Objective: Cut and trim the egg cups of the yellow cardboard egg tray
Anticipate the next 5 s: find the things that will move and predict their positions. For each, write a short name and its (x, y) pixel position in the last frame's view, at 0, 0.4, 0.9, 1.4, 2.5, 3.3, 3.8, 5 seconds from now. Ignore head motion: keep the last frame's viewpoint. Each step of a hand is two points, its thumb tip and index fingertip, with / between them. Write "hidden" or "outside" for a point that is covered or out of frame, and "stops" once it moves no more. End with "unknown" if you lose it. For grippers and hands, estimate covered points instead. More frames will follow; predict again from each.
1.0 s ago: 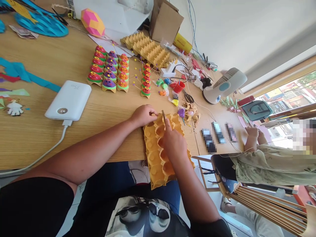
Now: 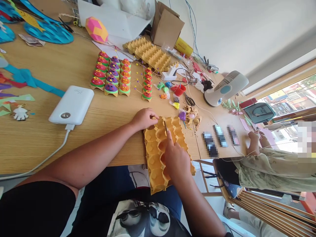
utility knife: (166, 129) (168, 128) (168, 126) (167, 126) (165, 124) stops
right hand: (172, 149)/(168, 131) (173, 142)/(171, 130) (171, 140)/(172, 127) (170, 141)/(170, 128) (169, 142)/(168, 125) stops

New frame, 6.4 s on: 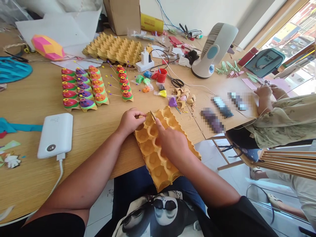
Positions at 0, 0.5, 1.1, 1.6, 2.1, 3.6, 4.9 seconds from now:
right hand: (163, 136)/(157, 118) (164, 135)/(158, 118) (165, 139)/(158, 121) (167, 139)/(159, 120) (166, 136)/(160, 119) (165, 139)/(159, 119) (170, 141)/(160, 121)

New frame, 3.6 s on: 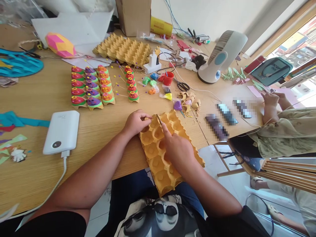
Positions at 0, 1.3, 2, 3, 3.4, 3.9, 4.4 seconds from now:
right hand: (168, 143)/(163, 122) (174, 145)/(164, 124) (169, 140)/(167, 123) (166, 138)/(163, 121) stops

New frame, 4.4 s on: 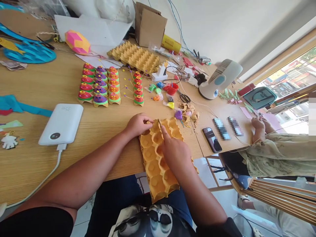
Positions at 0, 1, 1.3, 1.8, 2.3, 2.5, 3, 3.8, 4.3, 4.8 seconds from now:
right hand: (166, 142)/(164, 126) (166, 142)/(164, 127) (166, 137)/(164, 123) (164, 137)/(163, 123) (165, 136)/(163, 122) (166, 137)/(163, 122) (166, 135)/(163, 122) (168, 145)/(166, 128) (166, 142)/(166, 124) (167, 143)/(168, 125)

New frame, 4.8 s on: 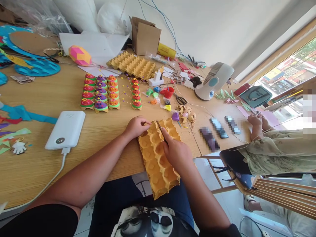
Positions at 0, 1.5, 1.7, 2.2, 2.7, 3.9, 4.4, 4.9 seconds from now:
right hand: (164, 143)/(165, 126) (163, 142)/(162, 126) (161, 137)/(160, 122) (162, 137)/(160, 124) (162, 140)/(161, 126) (163, 140)/(162, 125) (163, 140)/(161, 126) (167, 145)/(164, 131)

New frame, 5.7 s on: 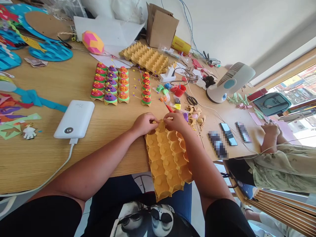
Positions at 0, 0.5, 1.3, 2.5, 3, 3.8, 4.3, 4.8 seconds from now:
utility knife: (169, 109) (169, 108) (169, 128) (167, 127) (166, 124) (166, 125) (167, 131) (184, 130)
right hand: (165, 119)/(164, 119) (164, 117)/(163, 118) (173, 141)/(171, 127) (171, 140)/(170, 127) (170, 138)/(169, 125) (172, 141)/(169, 127) (176, 149)/(171, 132) (186, 143)/(186, 129)

